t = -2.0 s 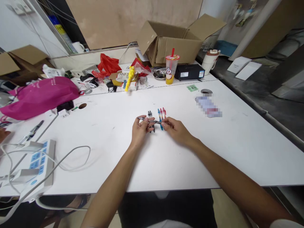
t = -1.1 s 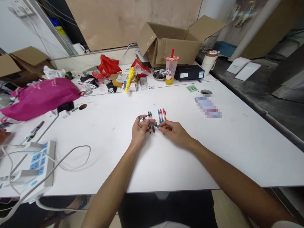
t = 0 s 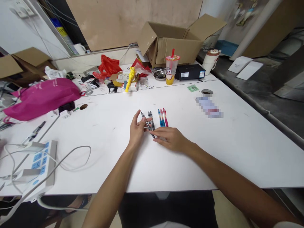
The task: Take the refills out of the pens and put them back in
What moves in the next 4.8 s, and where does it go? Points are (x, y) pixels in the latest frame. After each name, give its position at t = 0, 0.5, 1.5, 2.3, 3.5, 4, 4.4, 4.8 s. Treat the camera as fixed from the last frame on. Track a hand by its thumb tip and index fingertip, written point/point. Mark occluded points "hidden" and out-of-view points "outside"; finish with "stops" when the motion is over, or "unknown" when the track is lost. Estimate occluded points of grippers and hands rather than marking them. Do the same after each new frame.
black gel pen: (148, 125) (157, 121) stops
left hand: (146, 117)/(140, 110) (151, 127)/(156, 121) (152, 128)/(154, 117) (151, 127)/(151, 115) (147, 116)/(148, 118) (144, 115)/(145, 120) (148, 117)/(147, 120) (148, 117)/(149, 121)
right hand: (155, 140)/(148, 134) (158, 131)/(154, 129) (155, 132)/(151, 127) (162, 121)/(157, 117) (161, 121)/(157, 129) (160, 125)/(160, 123) (161, 124)/(161, 119) (162, 123)/(161, 123)

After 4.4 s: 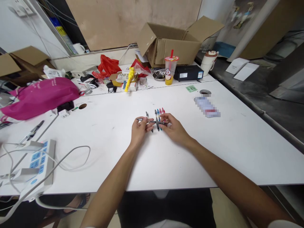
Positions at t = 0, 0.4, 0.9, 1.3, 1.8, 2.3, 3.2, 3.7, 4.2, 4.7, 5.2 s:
black gel pen: (152, 122) (151, 122) (152, 122) (142, 118) (145, 119) (143, 118) (151, 121) (146, 119) (151, 121) (151, 122) (154, 122)
left hand: (147, 116)/(146, 119) (147, 116)/(148, 120) (143, 115)/(146, 120) (133, 114)/(137, 119) (137, 113)/(139, 118) (133, 114)/(136, 117) (144, 115)/(146, 118) (139, 114)/(141, 117) (141, 115)/(143, 117) (141, 115)/(143, 118) (149, 117)/(150, 119)
right hand: (160, 123)/(160, 118) (161, 123)/(160, 122) (160, 124)/(159, 122) (172, 114)/(172, 114) (163, 121)/(162, 121) (163, 120)/(163, 122) (162, 121)/(161, 126) (163, 122)/(161, 119) (162, 125)/(158, 121) (163, 128)/(157, 123) (160, 125)/(156, 123)

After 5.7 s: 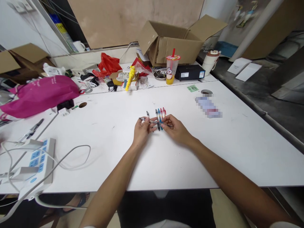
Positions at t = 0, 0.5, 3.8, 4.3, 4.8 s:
left hand: (150, 116)/(149, 119) (148, 115)/(147, 119) (129, 141)/(130, 145) (146, 117)/(146, 123) (147, 117)/(148, 116)
right hand: (162, 125)/(162, 123) (162, 124)/(161, 125) (154, 133)/(149, 128) (157, 125)/(152, 122) (161, 122)/(157, 130)

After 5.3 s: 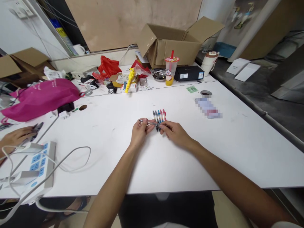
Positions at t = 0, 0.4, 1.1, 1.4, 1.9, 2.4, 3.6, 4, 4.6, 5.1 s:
black gel pen: (152, 123) (152, 122) (151, 122) (150, 121) (146, 120) (141, 121) stops
red pen with blue grip: (162, 117) (162, 117) (162, 117) (162, 117) (162, 117) (162, 117) (162, 123) (163, 123) (164, 119) (164, 119)
red gel pen: (165, 116) (165, 116) (165, 116) (165, 116) (165, 116) (165, 116) hidden (166, 125) (166, 119) (166, 119)
left hand: (147, 118)/(148, 121) (150, 121)/(148, 119) (146, 118)/(147, 121) (140, 118)/(144, 121) (137, 119)/(140, 120) (135, 119)/(137, 120) (133, 119)/(134, 119) (133, 119)/(134, 118) (134, 119)/(135, 119) (135, 117)/(135, 118)
right hand: (160, 127)/(160, 131) (161, 124)/(160, 125) (162, 124)/(162, 124) (163, 123)/(161, 121) (173, 114)/(173, 115) (176, 114)/(176, 113) (165, 123)/(162, 119) (164, 121)/(163, 119) (164, 119)/(175, 116) (163, 121)/(176, 121)

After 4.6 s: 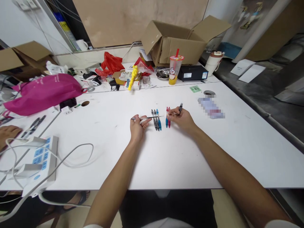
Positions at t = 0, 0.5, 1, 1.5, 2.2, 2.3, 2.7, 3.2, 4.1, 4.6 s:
black gel pen: (143, 118) (144, 118) (145, 118) (148, 118) (137, 117) (137, 117) (138, 117) (139, 117) (149, 118) (146, 116)
left hand: (137, 117)/(138, 117) (137, 115)/(138, 116) (138, 114)/(139, 115) (143, 115)/(142, 116) (134, 114)/(136, 115) (134, 114)/(136, 115) (136, 113)/(137, 115) (137, 113)/(139, 115) (148, 114)/(148, 118) (143, 113)/(143, 116)
right hand: (167, 117)/(178, 115) (166, 119)/(179, 120) (165, 119)/(178, 120) (165, 119)/(178, 122) (171, 113)/(185, 117) (172, 113)/(185, 117) (172, 113)/(186, 117) (171, 114)/(186, 117) (165, 118)/(178, 122) (170, 114)/(169, 119)

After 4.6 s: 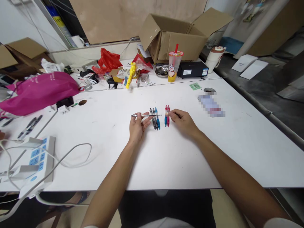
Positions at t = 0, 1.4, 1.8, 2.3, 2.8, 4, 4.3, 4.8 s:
black gel pen: (144, 115) (153, 119) (153, 119) (152, 118) (152, 121) (144, 123) (147, 122) (146, 121)
left hand: (141, 112)/(141, 115) (147, 114)/(146, 116) (148, 114)/(146, 116) (148, 114)/(146, 115) (147, 114)/(144, 111) (149, 116)/(144, 112) (150, 115)/(147, 113) (147, 115)/(145, 113)
right hand: (169, 113)/(168, 118) (160, 123)/(158, 124) (161, 122)/(160, 115) (160, 121)/(158, 123) (159, 121)/(157, 131) (165, 126)/(161, 116) (164, 122)/(158, 117) (167, 117)/(162, 113)

